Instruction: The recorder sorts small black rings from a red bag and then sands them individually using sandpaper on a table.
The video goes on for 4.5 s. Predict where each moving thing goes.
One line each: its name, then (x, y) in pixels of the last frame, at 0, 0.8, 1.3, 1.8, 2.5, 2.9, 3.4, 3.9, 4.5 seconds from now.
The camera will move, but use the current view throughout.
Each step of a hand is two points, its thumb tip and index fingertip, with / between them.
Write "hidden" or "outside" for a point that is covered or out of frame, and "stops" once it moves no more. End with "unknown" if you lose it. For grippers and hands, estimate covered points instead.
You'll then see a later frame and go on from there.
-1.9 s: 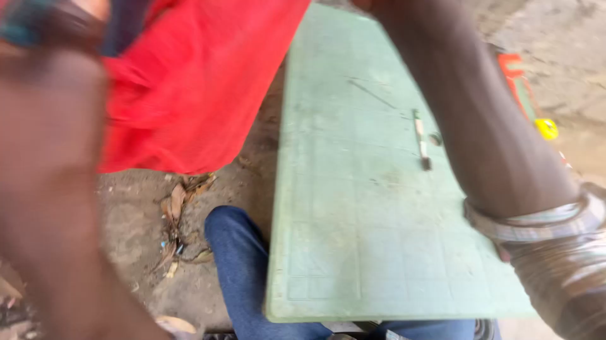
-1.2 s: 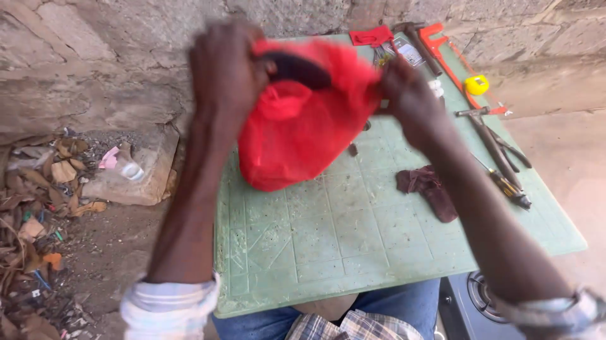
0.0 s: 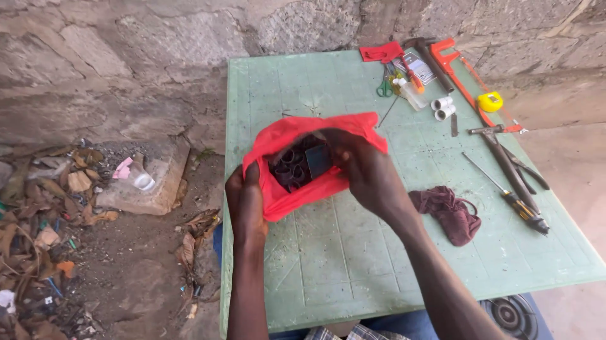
red fabric bag: (308, 165) (316, 173) (313, 161) (318, 155) (317, 128) (309, 158) stops
small bunch of black rings: hidden hidden hidden (294, 143) (303, 112) (347, 195) (338, 255) (333, 255) (336, 260)
left hand: (252, 163)/(264, 157) (278, 178)/(256, 174) (266, 164)/(270, 157) (278, 148)/(271, 145) (279, 134)/(262, 123) (286, 209)/(307, 208) (315, 244)/(322, 236) (318, 276)/(307, 248) (312, 234)/(315, 217)
right hand: (344, 152)/(336, 139) (298, 186)/(278, 150) (280, 157)/(286, 147) (290, 169)/(286, 135) (294, 119)/(294, 104) (345, 200)/(332, 178) (347, 255)/(340, 231) (366, 257)/(355, 235) (369, 270)/(364, 248)

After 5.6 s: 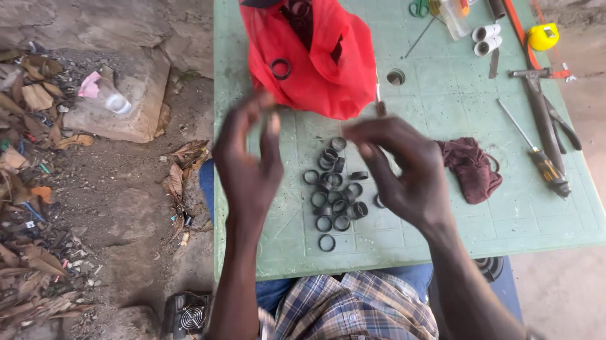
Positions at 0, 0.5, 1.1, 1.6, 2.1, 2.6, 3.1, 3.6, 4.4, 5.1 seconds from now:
red fabric bag: (311, 57) (311, 51) (307, 57) (323, 73) (303, 95) (302, 91) (297, 87) (301, 80) (307, 71) (302, 81)
large bunch of black rings: hidden hidden hidden hidden hidden hidden (294, 96) (306, 92) (308, 53) (318, 184)
left hand: (283, 121)/(268, 96) (247, 9)/(250, 31) (249, 15)/(230, 28) (328, 82)/(326, 68) (289, 106)/(262, 80) (280, 67)/(271, 76) (269, 61)/(271, 61) (284, 53)/(269, 42) (283, 9)/(295, 5) (305, 210)/(300, 183)
right hand: (361, 144)/(354, 134) (331, 71)/(319, 51) (291, 72)/(290, 51) (292, 84)/(298, 56) (285, 95)/(295, 87) (290, 77)/(289, 74) (282, 62)/(280, 55) (288, 46)/(289, 41) (290, 50)/(290, 46) (313, 193)/(327, 164)

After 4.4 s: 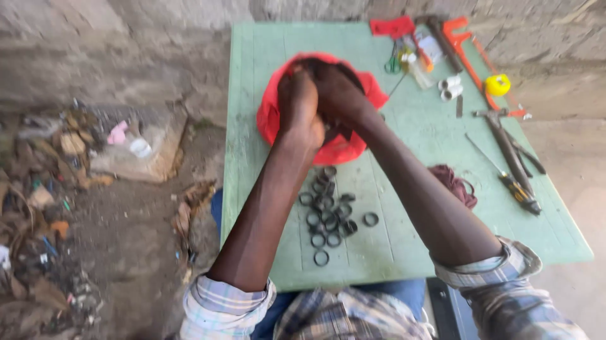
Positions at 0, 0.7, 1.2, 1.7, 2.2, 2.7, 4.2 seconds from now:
red fabric bag: (317, 109) (310, 112) (310, 112) (310, 112) (310, 112) (310, 112) outside
large bunch of black rings: (317, 94) (327, 201) (328, 205) (324, 204) (330, 210) (333, 214) (333, 214)
left hand: (296, 62)/(306, 59) (314, 222)/(312, 202) (321, 222)/(319, 197) (294, 214)/(288, 197) (305, 214)/(290, 188) (313, 175)/(283, 152) outside
right hand: (302, 93)/(303, 90) (322, 209)/(335, 184) (331, 226)/(331, 192) (356, 204)/(352, 187) (356, 209)/(353, 196) (375, 219)/(373, 213) outside

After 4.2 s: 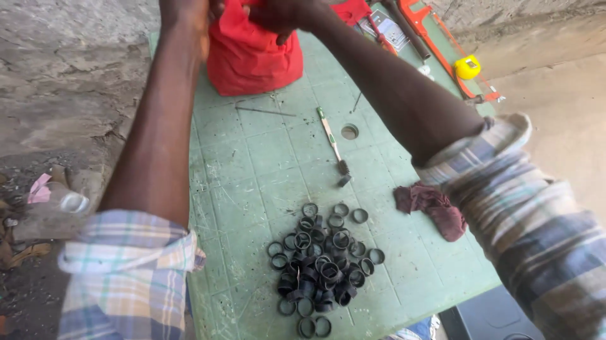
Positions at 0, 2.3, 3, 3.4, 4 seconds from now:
red fabric bag: (254, 47) (285, 155) (285, 155) (285, 155) hidden
large bunch of black rings: (320, 264) (320, 264) (304, 253) (299, 242) (297, 241)
left hand: outside outside/(209, 325) (338, 295)/(321, 256) (326, 319)/(291, 267) (319, 300)/(273, 268)
right hand: (240, 19)/(243, 19) (384, 200)/(389, 187) (407, 263)/(400, 242) (352, 269)/(362, 235) (397, 259)/(393, 241)

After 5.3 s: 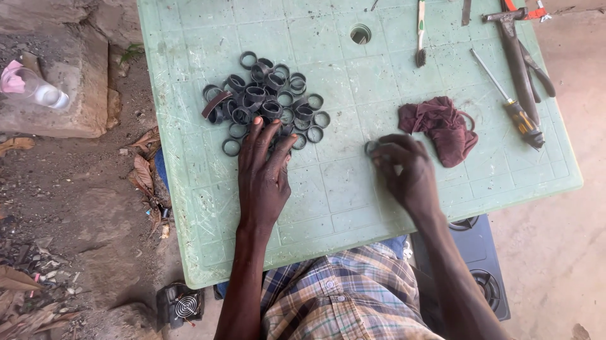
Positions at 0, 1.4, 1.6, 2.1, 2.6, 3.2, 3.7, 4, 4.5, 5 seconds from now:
small black ring: (321, 119) (344, 142) (367, 141) hidden hidden hidden hidden hidden hidden hidden
small black ring: hidden hidden hidden (300, 108) (302, 110) (321, 132) hidden hidden hidden hidden
small black ring: hidden hidden hidden hidden hidden (295, 84) (295, 84) (300, 106) hidden hidden
small black ring: hidden hidden hidden hidden hidden hidden hidden hidden (286, 121) (361, 136)
left hand: (285, 158)/(295, 138) (283, 156)/(288, 139) (284, 156)/(290, 139) (281, 158)/(285, 139) (281, 158)/(284, 138) (281, 157)/(284, 137) (278, 157)/(280, 141) (276, 156)/(278, 141) (275, 154)/(277, 140) (263, 155)/(270, 132)
right hand: (372, 164)/(366, 156) (349, 149)/(344, 139) (360, 151)/(357, 135) (336, 157)/(336, 147) (307, 115)/(297, 82) (322, 138)/(312, 133) (321, 115)/(316, 105) (304, 101)/(299, 95) (318, 135)/(313, 122) (357, 138)/(354, 136)

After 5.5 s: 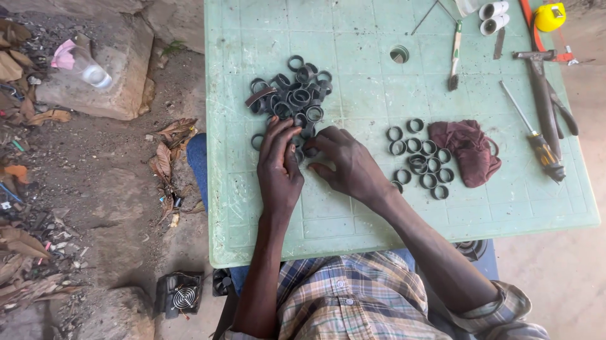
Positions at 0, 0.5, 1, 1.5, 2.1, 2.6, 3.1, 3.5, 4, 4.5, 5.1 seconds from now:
small black ring: (259, 142) (259, 142) (259, 142) (259, 142) (259, 142) (259, 142) (271, 166) (274, 169) (274, 169) (274, 169) (308, 189)
small black ring: hidden hidden (268, 177) (268, 177) (269, 177) (372, 170) hidden hidden hidden hidden hidden
small black ring: hidden hidden (262, 159) (262, 159) (262, 159) (365, 155) hidden hidden hidden hidden hidden
small black ring: hidden (306, 160) (305, 146) (289, 167) hidden hidden hidden hidden hidden hidden hidden
small black ring: hidden hidden hidden hidden hidden hidden hidden (274, 205) (358, 174) (363, 166) (363, 166)
left hand: (289, 148)/(297, 128) (289, 147)/(296, 128) (247, 148)/(248, 131) (235, 157)/(234, 141) (235, 158)/(232, 143) (245, 157)/(238, 140) (266, 179)/(267, 167) (269, 205)/(272, 192) (268, 186)/(259, 171) (278, 189)/(267, 161) (273, 168)/(264, 146)
right hand: (313, 169)/(306, 148) (331, 174)/(326, 167) (311, 166)/(308, 149) (293, 177)/(289, 160) (278, 183)/(276, 164) (359, 168)/(357, 163) (325, 174)/(322, 166) (283, 205)/(274, 181) (350, 186)/(345, 177) (298, 158)/(293, 147) (327, 203)/(302, 187)

